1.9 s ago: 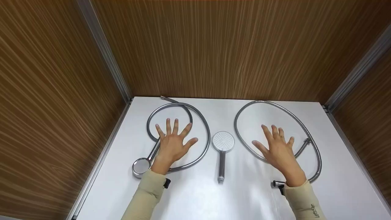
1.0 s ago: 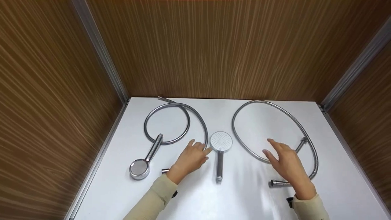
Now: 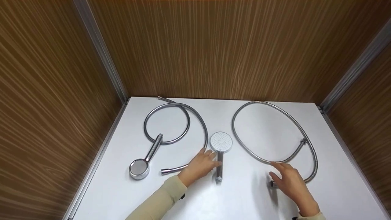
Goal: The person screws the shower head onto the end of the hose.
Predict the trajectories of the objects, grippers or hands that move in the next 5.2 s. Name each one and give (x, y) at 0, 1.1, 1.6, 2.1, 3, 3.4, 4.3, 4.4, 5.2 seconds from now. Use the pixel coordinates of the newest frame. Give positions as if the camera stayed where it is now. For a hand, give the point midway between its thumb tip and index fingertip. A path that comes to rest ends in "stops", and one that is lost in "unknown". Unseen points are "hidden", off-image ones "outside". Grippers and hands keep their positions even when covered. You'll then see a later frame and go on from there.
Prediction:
white-faced shower head: (221, 152) (221, 152) (222, 151) (222, 151) (226, 150) (227, 148) (222, 155) (223, 155) (226, 155)
left hand: (221, 163) (227, 169) (233, 171) (231, 168) (238, 164) (240, 163) (245, 164) (245, 164) (248, 166)
right hand: (273, 166) (277, 183) (278, 184) (278, 184) (277, 184) (278, 184) (268, 176) (268, 176) (263, 172)

